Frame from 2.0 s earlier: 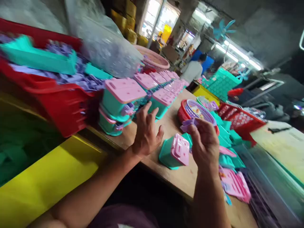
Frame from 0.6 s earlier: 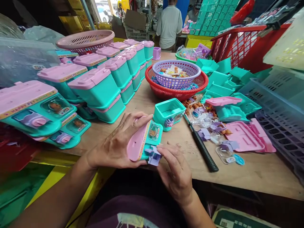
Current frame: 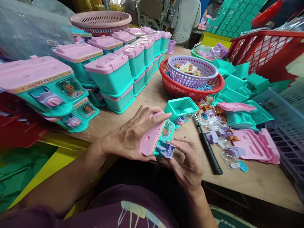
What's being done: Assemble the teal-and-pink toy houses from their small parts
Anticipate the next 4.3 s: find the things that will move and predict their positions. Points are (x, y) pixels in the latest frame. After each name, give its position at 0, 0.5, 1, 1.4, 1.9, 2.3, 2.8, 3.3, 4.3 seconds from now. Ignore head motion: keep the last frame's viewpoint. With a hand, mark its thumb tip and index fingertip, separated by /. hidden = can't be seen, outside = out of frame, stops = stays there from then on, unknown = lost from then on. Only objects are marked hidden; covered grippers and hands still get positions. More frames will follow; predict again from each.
teal toy house with pink lid: (157, 136) (157, 136) (157, 140) (153, 135) (152, 133) (149, 133) (148, 130) (150, 133) (153, 134)
small purple plastic door piece: (167, 151) (166, 153) (162, 154) (160, 151) (159, 149) (158, 151) (160, 147) (158, 150) (158, 149)
left hand: (159, 159)/(173, 115) (157, 157)/(173, 116) (162, 158)/(183, 123) (154, 156)/(171, 115) (154, 154)/(171, 114) (149, 158)/(164, 114) (148, 154)/(162, 110) (152, 157)/(166, 113) (154, 158)/(171, 117)
right hand: (167, 155)/(170, 143) (168, 157)/(167, 144) (165, 157)/(165, 146) (162, 155)/(164, 142) (163, 154)/(160, 141) (160, 157)/(162, 144) (163, 152)/(163, 137) (165, 154)/(162, 142) (163, 155)/(161, 141)

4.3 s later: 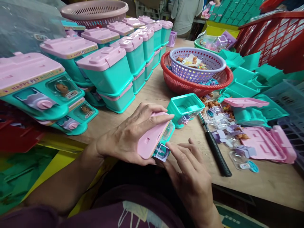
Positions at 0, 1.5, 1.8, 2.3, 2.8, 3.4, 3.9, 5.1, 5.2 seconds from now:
teal toy house with pink lid: (156, 137) (160, 138) (162, 136) (165, 140) (163, 134) (166, 136) stops
small purple plastic door piece: (161, 153) (167, 155) (167, 155) (167, 156) (167, 151) (170, 149) (169, 150) (165, 153) (166, 151)
left hand: (157, 163)/(175, 118) (161, 165)/(185, 121) (160, 164)/(185, 120) (162, 165)/(189, 122) (161, 162)/(183, 116) (169, 163)/(191, 119) (169, 164)/(192, 122) stops
right hand: (167, 158)/(164, 145) (169, 160)/(169, 147) (170, 158)/(169, 144) (168, 162)/(170, 147) (167, 157)/(169, 144) (170, 155)/(172, 142) (169, 155)/(173, 142) (166, 158)/(168, 148) (166, 157)/(169, 147)

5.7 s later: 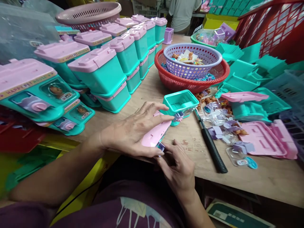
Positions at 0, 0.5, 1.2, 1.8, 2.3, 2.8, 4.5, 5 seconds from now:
teal toy house with pink lid: (155, 134) (156, 130) (157, 129) (156, 127) (155, 128) (147, 131) (131, 129) (135, 131)
small purple plastic door piece: (161, 148) (156, 146) (155, 146) (155, 148) (154, 149) (148, 149) (139, 154) (137, 158)
left hand: (161, 157)/(178, 121) (154, 146)/(168, 117) (152, 145)/(170, 117) (156, 140)/(169, 116) (157, 141)/(169, 118) (144, 142)/(150, 105) (102, 140)/(137, 105) (104, 145)/(136, 106)
right hand: (159, 155)/(162, 145) (154, 153)/(157, 144) (152, 151)/(154, 145) (153, 152)/(156, 148) (153, 153)/(156, 146) (143, 157)/(149, 151) (141, 161)/(141, 145) (139, 165)/(139, 149)

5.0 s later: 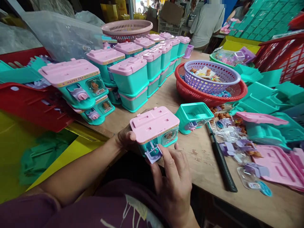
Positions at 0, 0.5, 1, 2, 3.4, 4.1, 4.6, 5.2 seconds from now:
teal toy house with pink lid: (155, 130) (157, 131) (157, 128) (162, 132) (163, 130) (164, 132) stops
small purple plastic door piece: (153, 154) (157, 149) (164, 146) (166, 147) (168, 147) (184, 152) (185, 145) (186, 138)
left hand: (133, 136)/(157, 109) (139, 138)/(161, 111) (145, 138)/(160, 107) (156, 140)/(163, 115) (159, 141)/(165, 119) (162, 142)/(166, 118) (162, 143)/(167, 120) (165, 144)/(168, 115)
right hand: (154, 161)/(157, 146) (154, 157)/(161, 145) (162, 154)/(169, 145) (168, 155)/(169, 148) (167, 153)/(171, 148) (196, 159)/(189, 145) (185, 146)/(185, 141) (185, 142)/(186, 133)

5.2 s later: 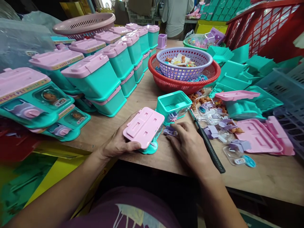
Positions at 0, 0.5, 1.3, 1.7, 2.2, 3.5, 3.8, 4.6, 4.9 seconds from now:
small purple plastic door piece: (170, 132) (174, 135) (171, 142) (166, 146) (157, 153) (157, 159) (158, 154) (157, 154) (156, 151)
left hand: (143, 145)/(145, 112) (142, 146)/(146, 116) (144, 146)/(147, 111) (141, 127)/(143, 109) (139, 130)/(143, 110) (140, 132)/(144, 110) (137, 129)/(143, 111) (138, 130)/(141, 109) (140, 134)/(144, 110)
right hand: (169, 136)/(169, 127) (171, 153)/(162, 146) (174, 146)/(173, 143) (166, 153)/(168, 142) (156, 159)/(161, 144) (157, 162)/(157, 151) (157, 157)/(158, 146) (157, 158)/(158, 146) (155, 158)/(156, 145)

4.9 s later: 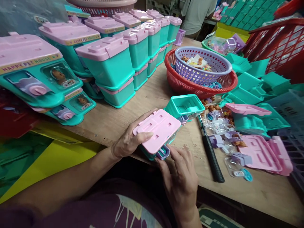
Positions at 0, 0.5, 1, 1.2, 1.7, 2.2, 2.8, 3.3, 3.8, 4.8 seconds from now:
teal toy house with pink lid: (157, 134) (157, 135) (157, 134) (157, 134) (158, 133) (154, 134) (153, 131) (150, 134) (153, 133) (162, 139)
small purple plastic door piece: (163, 153) (162, 155) (159, 156) (160, 152) (153, 149) (150, 152) (147, 149) (141, 151) (144, 150) (172, 157)
left hand: (153, 134)/(157, 109) (152, 135)/(156, 111) (150, 134)/(156, 112) (150, 131)/(157, 112) (149, 149)/(148, 103) (149, 162)/(135, 108) (145, 154)/(138, 108) (142, 155)/(145, 109) (142, 157)/(142, 108) (157, 159)/(184, 130)
right hand: (161, 159)/(166, 147) (161, 161)/(166, 148) (161, 163)/(167, 148) (160, 159)/(167, 146) (154, 157)/(156, 149) (161, 160)/(154, 151) (157, 156)/(152, 150) (147, 159)/(143, 153) (155, 157)/(151, 154) (172, 162)/(177, 156)

